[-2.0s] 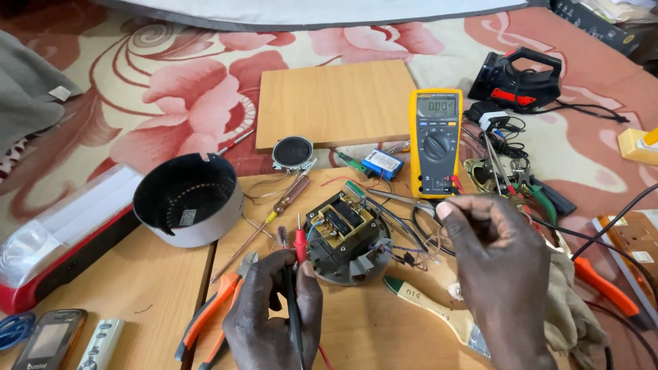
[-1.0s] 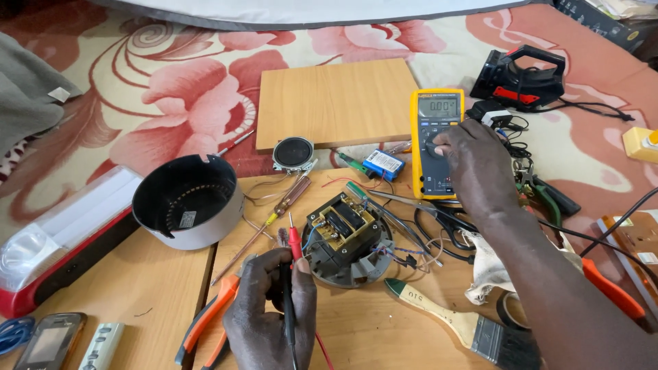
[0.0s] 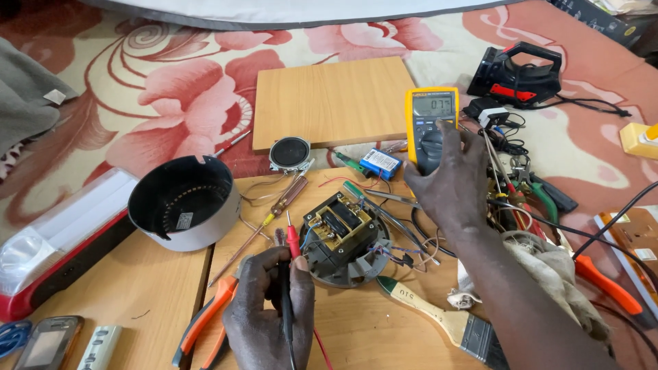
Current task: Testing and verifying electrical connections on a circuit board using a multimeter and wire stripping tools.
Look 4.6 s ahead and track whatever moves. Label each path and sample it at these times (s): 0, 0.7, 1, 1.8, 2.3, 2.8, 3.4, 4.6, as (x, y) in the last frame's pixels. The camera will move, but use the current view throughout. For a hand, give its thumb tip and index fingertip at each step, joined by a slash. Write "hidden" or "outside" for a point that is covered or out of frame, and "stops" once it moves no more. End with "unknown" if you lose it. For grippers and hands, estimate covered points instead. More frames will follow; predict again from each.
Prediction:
red multimeter probe: (294, 246) (293, 246) (294, 245) (296, 244) (297, 244) (305, 254) (392, 290) (359, 278)
black multimeter probe: (286, 294) (285, 294) (286, 293) (287, 292) (285, 293) (293, 305) (249, 274) (289, 251)
left hand: (302, 266)/(291, 259) (301, 266)/(292, 259) (301, 266)/(292, 259) (305, 265)/(294, 259) (305, 262)/(293, 259) (316, 283)/(309, 272) (258, 278)/(248, 252) (310, 248)/(303, 234)
right hand: (410, 166)/(442, 123) (410, 167)/(442, 123) (409, 168)/(442, 123) (410, 169)/(441, 124) (409, 170)/(443, 122) (342, 308)/(304, 266) (376, 292)/(377, 268) (349, 284)/(358, 266)

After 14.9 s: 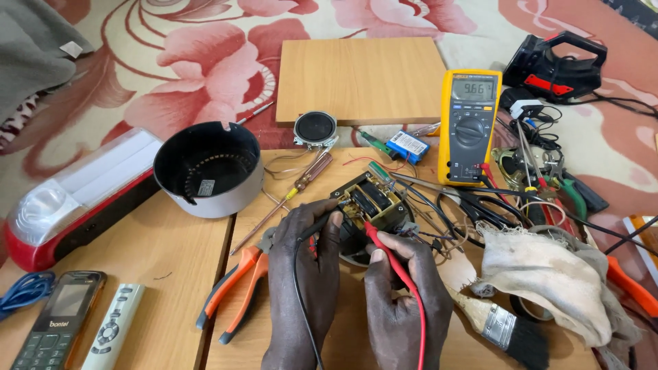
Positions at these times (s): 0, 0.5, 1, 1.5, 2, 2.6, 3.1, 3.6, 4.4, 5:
red multimeter probe: (386, 252) (384, 251) (383, 250) (383, 248) (385, 249) (369, 244) (381, 250) (377, 246) (388, 258) (371, 286)
black multimeter probe: (318, 225) (317, 226) (318, 225) (319, 224) (273, 222) (232, 253) (367, 292) (351, 284) (369, 289) (356, 269)
left hand: (339, 219)/(335, 210) (340, 221)/(335, 212) (341, 220)/(336, 210) (343, 218)/(336, 208) (293, 207)/(287, 194) (256, 229)/(241, 218) (379, 284)/(379, 250) (368, 274)/(363, 239) (373, 267)/(370, 218) (265, 247)/(259, 214)
right hand: (376, 261)/(383, 242) (374, 259)/(381, 241) (373, 259)/(381, 241) (374, 258)/(382, 240) (376, 256)/(380, 235) (359, 277)/(366, 246) (385, 273)/(376, 233) (373, 260)/(364, 247) (374, 255)/(347, 251) (342, 271)/(357, 246)

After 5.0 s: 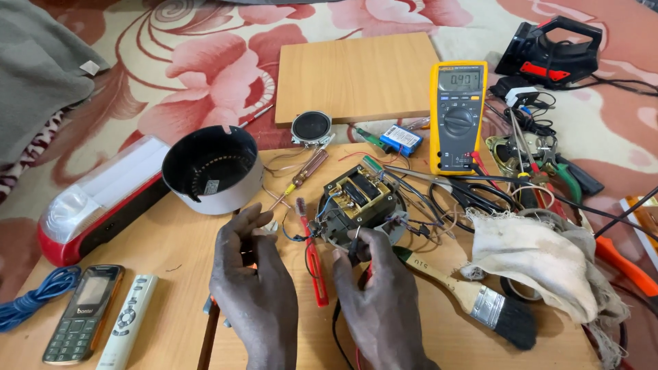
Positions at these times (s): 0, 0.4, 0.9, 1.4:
red multimeter probe: (366, 274) (363, 272) (361, 283) (369, 308)
black multimeter probe: (352, 259) (349, 278) (348, 292) (346, 326)
left hand: (265, 240)/(258, 210) (258, 238)/(251, 211) (262, 231)/(260, 211) (253, 226)/(252, 211)
right hand: (339, 261)/(353, 237) (337, 254)/(366, 235) (344, 262)/(358, 255) (334, 290)/(368, 276)

